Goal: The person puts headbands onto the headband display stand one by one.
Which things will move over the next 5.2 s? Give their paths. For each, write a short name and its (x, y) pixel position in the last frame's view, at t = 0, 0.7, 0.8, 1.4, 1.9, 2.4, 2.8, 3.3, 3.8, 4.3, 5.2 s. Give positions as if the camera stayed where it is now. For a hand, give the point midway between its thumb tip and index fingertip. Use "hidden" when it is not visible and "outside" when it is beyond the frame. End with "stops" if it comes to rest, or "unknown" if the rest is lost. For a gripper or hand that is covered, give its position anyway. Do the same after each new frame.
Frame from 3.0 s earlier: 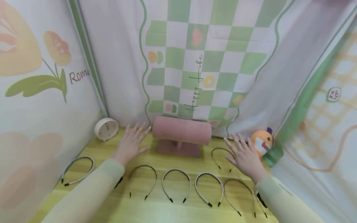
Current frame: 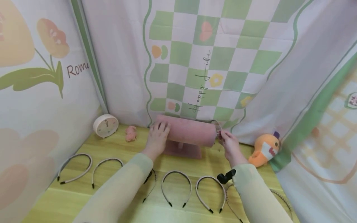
thin dark beaded headband: (216, 129) (213, 134) (211, 134) (208, 132) (204, 133) (188, 131) (182, 130) stops
thin dark beaded headband: (280, 203) (280, 203) (280, 203) (280, 203) (280, 203) (280, 203) (280, 203) (280, 203) (280, 203) (267, 200) (254, 156)
right hand: (227, 131) (221, 132) (219, 132) (213, 127) (208, 133) (193, 132) (188, 131) (198, 131) (251, 172) (277, 192) (278, 156)

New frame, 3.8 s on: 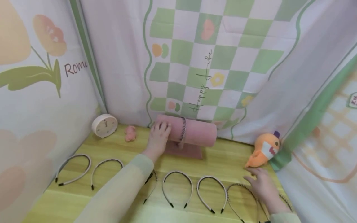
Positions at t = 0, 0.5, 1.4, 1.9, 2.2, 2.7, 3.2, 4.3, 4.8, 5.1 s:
thin dark beaded headband: (281, 203) (270, 202) (261, 160) (242, 150) (223, 135) (210, 134) (208, 135) (210, 134) (207, 134) (197, 132)
right hand: (252, 172) (278, 192) (280, 156) (248, 141) (237, 129) (222, 125) (217, 123) (215, 136) (212, 137) (202, 135)

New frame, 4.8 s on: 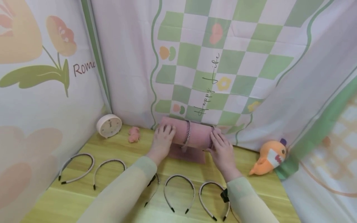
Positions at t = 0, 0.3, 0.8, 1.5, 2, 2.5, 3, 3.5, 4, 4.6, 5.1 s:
thin dark beaded headband: (211, 139) (201, 136) (194, 133) stops
thin dark studded headband: (234, 212) (234, 212) (234, 212) (234, 212) (234, 212) (248, 207) (261, 194) (240, 159) (226, 137) (217, 138) (216, 137)
right hand: (216, 142) (206, 140) (199, 137) (229, 143) (251, 189) (258, 194) (265, 182) (249, 157) (232, 141) (224, 139) (223, 139)

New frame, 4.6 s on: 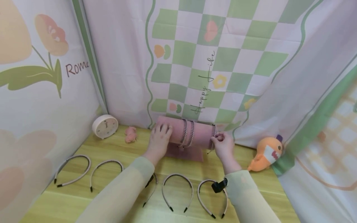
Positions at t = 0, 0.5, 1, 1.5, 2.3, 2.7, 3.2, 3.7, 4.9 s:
thin dark studded headband: (213, 136) (212, 136) (212, 137) (202, 135) (193, 132) stops
white headband with black tips: (213, 196) (213, 196) (213, 196) (213, 196) (213, 196) (213, 196) (213, 196) (215, 196) (227, 159)
right hand: (221, 137) (220, 137) (219, 142) (209, 139) (199, 138) (200, 138) (219, 165) (226, 183) (236, 154)

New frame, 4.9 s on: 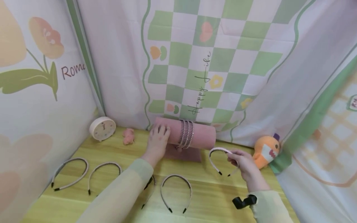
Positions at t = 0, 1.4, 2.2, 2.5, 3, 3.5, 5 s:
white headband with black tips: (224, 159) (214, 137) (211, 135) (211, 136) (204, 135) (196, 133) (195, 135)
right hand: (234, 154) (220, 136) (218, 136) (215, 141) (210, 140) (201, 138) (193, 174)

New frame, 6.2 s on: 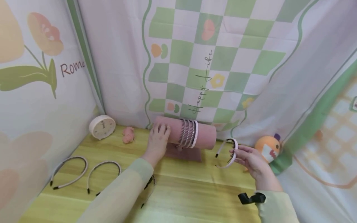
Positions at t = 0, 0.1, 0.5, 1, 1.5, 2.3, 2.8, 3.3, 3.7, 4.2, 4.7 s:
white headband with black teeth: (229, 153) (228, 148) (219, 137) (215, 136) (211, 135) (206, 136) (202, 134) stops
left hand: (175, 136) (175, 135) (174, 133) (176, 133) (176, 132) (176, 132) (177, 132) (177, 133) (176, 133) (168, 136) (96, 163)
right hand: (240, 148) (238, 144) (228, 134) (224, 133) (219, 132) (211, 141) (207, 140) (205, 139) (207, 141) stops

